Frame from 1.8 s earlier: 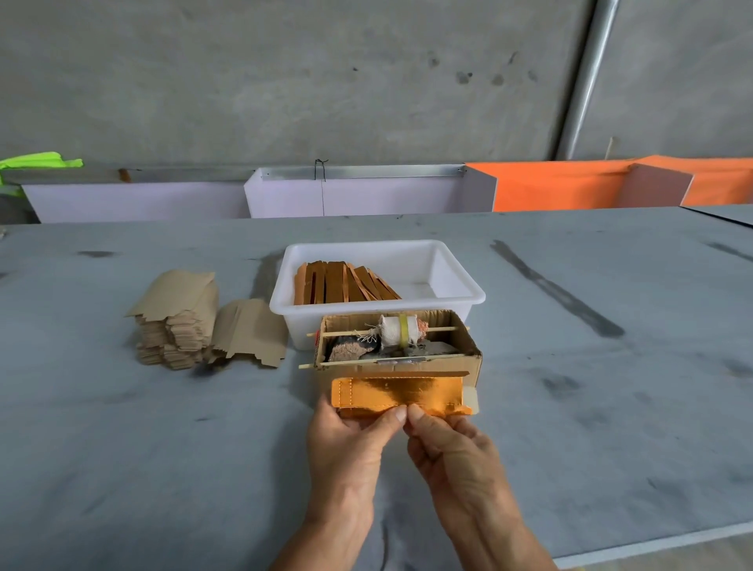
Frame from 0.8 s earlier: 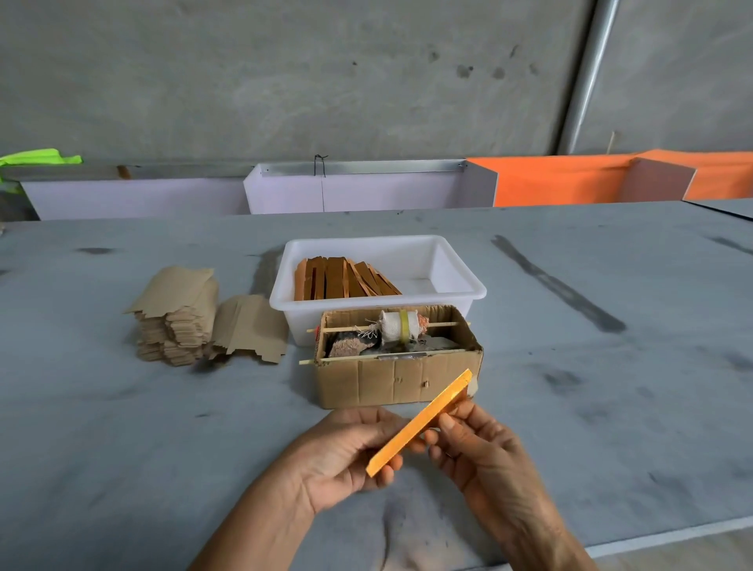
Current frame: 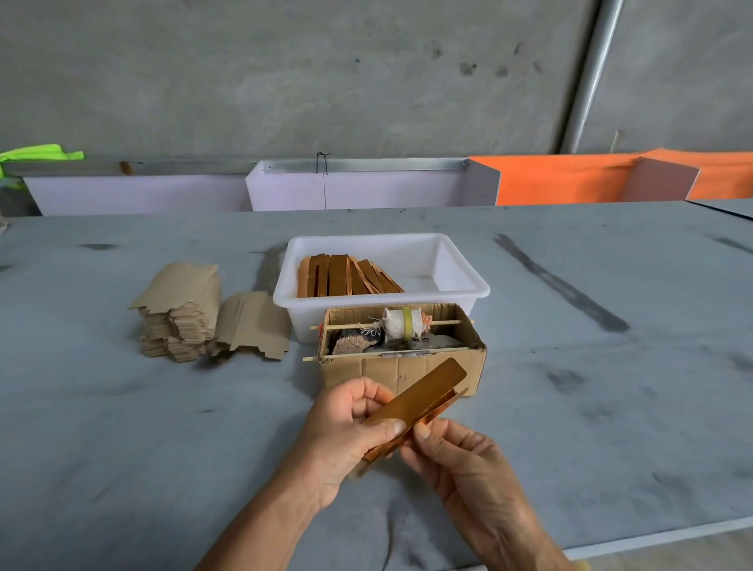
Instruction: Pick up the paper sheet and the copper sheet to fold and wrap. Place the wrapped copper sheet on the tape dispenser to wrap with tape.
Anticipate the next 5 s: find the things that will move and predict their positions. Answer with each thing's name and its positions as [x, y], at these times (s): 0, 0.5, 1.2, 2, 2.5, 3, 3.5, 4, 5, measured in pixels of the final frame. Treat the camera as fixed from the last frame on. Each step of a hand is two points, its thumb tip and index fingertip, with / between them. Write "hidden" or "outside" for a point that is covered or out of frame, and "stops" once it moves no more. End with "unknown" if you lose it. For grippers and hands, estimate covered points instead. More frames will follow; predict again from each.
copper foil paper sheet: [413, 409] [422, 402] [387, 370] [350, 312] stops
left hand: [401, 426]/[396, 405] [409, 441]/[402, 404] [378, 384]/[367, 371] [340, 321]/[329, 310] [338, 321]/[324, 307] [335, 323]/[323, 310] [338, 323]/[322, 309] [339, 323]/[323, 309] [334, 318]/[322, 311]
right hand: [410, 437]/[403, 442] [413, 418]/[426, 442] [402, 384]/[402, 387] [410, 334]/[418, 345] [411, 342]/[422, 337] [420, 322]/[414, 323] [417, 335]/[423, 319] [417, 362]/[430, 351] [423, 375]/[423, 376]

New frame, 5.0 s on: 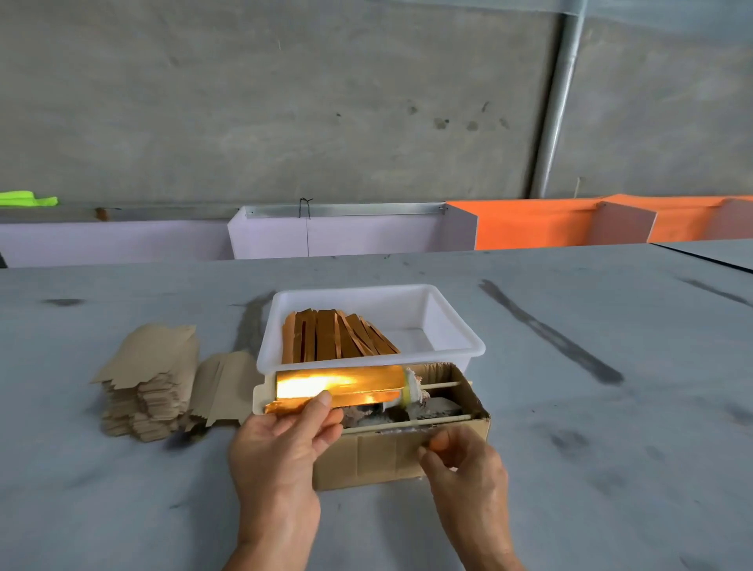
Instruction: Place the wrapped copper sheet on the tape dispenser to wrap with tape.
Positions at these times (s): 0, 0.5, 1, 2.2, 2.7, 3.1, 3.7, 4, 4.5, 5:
copper foil paper sheet: [335, 387] [346, 412] [376, 441] [369, 465] [362, 475] [355, 498] [363, 487] [369, 482] [380, 487] [398, 493]
left hand: [324, 394]/[310, 385] [338, 423]/[323, 414] [371, 447]/[366, 437] [367, 471]/[362, 460] [366, 481]/[370, 469] [382, 490]/[365, 485] [379, 473]/[370, 476] [382, 467]/[369, 468] [391, 476]/[369, 462] [406, 486]/[380, 469]
right hand: [422, 450]/[423, 454] [435, 464]/[451, 477] [392, 466]/[403, 461] [378, 491]/[379, 472] [375, 507]/[371, 475] [370, 526]/[369, 497] [367, 542]/[403, 468] [371, 532]/[426, 474] [375, 522]/[403, 462] [393, 529]/[426, 463]

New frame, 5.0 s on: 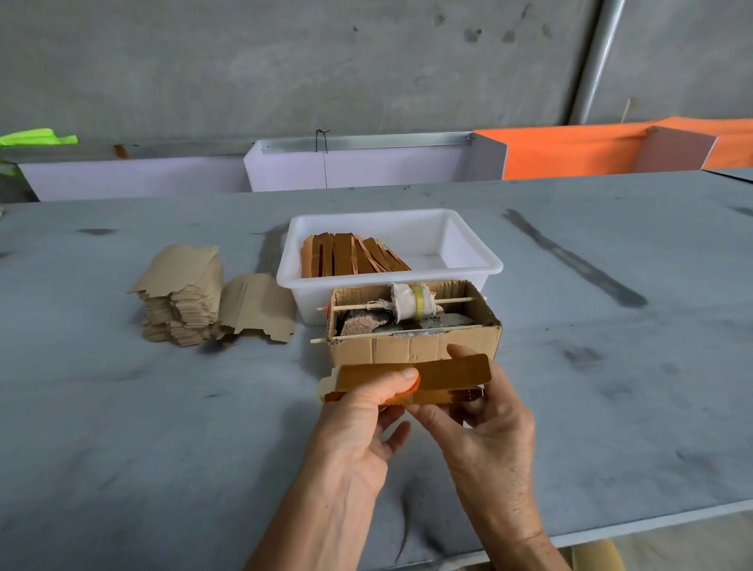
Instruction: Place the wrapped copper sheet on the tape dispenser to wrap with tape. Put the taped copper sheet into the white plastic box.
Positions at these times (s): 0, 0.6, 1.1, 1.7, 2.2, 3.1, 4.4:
copper foil paper sheet: [409, 380] [415, 391] [402, 389] [405, 379] [402, 362] [386, 234] [379, 253]
left hand: [418, 378]/[394, 366] [424, 390]/[398, 378] [412, 382]/[404, 383] [408, 394]/[397, 392] [384, 365]/[367, 364] [358, 259]/[353, 251] [248, 290]/[247, 277]
right hand: [403, 403]/[435, 350] [418, 409]/[427, 387] [402, 395]/[407, 391] [410, 373]/[422, 379] [410, 352]/[422, 355] [403, 255]/[403, 255] [267, 283]/[253, 285]

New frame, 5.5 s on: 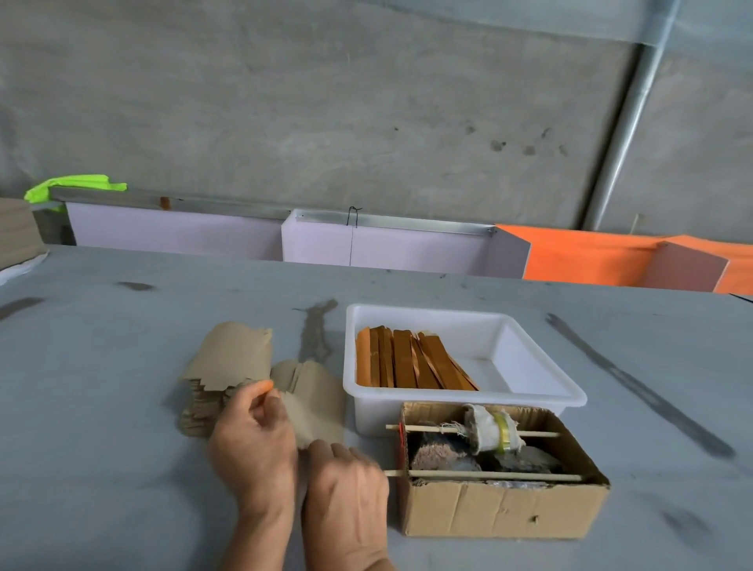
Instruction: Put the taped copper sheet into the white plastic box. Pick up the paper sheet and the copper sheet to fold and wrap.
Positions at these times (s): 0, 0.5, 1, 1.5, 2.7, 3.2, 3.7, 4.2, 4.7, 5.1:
copper foil paper sheet: [311, 406] [424, 519] [533, 534] outside outside outside outside outside outside outside
left hand: [266, 398]/[267, 381] [393, 459]/[392, 441] [485, 537]/[500, 560] outside outside outside outside outside/[473, 546] outside outside
right hand: [302, 509]/[317, 509] [468, 534]/[474, 550] [591, 567]/outside outside outside outside outside outside/[528, 558] outside/[513, 553] outside

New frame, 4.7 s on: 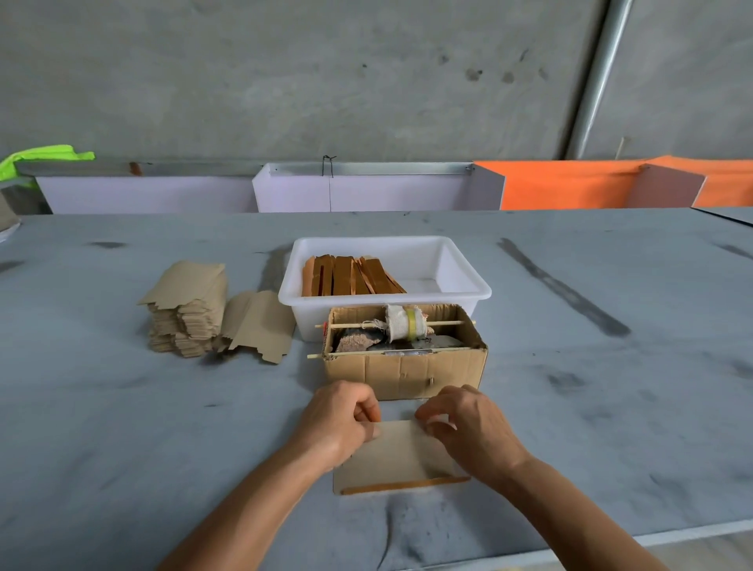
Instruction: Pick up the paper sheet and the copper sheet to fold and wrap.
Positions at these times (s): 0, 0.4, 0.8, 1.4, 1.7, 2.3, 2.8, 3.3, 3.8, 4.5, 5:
copper foil paper sheet: [399, 457] [392, 462] [396, 465] [404, 466] [402, 466] [399, 467] [406, 433] [406, 394] [388, 347] [386, 317] [385, 322]
left hand: [379, 430]/[380, 422] [372, 423]/[383, 422] [378, 418]/[391, 422] [382, 426]/[402, 421] [376, 458]/[366, 468] [363, 497]/[356, 490] [356, 441]/[358, 452] [365, 392]/[351, 401] [353, 351]/[350, 360] [355, 330]/[356, 335] [356, 336]/[359, 334]
right hand: [425, 413]/[407, 403] [418, 419]/[404, 418] [433, 437]/[425, 444] [446, 480]/[419, 470] [454, 475]/[424, 467] [460, 460]/[441, 444] [442, 452]/[431, 409] [447, 398]/[440, 420] [433, 355]/[426, 363] [420, 344]/[422, 348] [418, 346]/[433, 342]

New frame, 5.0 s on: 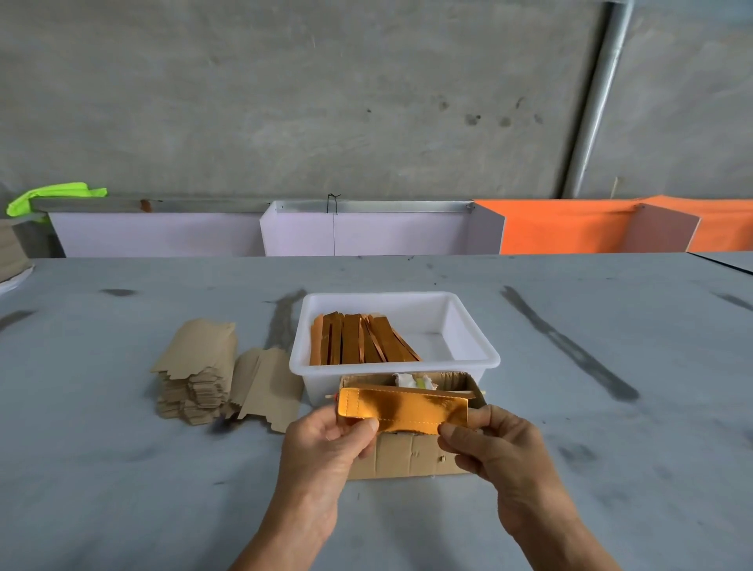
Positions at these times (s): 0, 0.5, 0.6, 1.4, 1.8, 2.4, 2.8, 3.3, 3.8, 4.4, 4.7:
copper foil paper sheet: [404, 409] [400, 401] [397, 404] [393, 421] [399, 422] [430, 429] [432, 446] [420, 443] [426, 436] [426, 448] [404, 444]
left hand: [375, 422]/[379, 423] [396, 417]/[374, 397] [395, 419]/[375, 406] [389, 435]/[371, 418] [366, 427]/[376, 424] [370, 422]/[397, 443] [405, 467]/[398, 439] [408, 467]/[406, 440] [423, 477]/[416, 444] [396, 467]/[388, 438] [404, 465]/[396, 460]
right hand: [436, 434]/[452, 432] [427, 421]/[458, 386] [428, 420]/[458, 390] [411, 433]/[420, 445] [444, 427]/[425, 431] [451, 432]/[454, 431] [431, 464]/[419, 448] [421, 478]/[408, 466] [418, 461]/[418, 481] [441, 467]/[437, 471] [416, 463]/[410, 470]

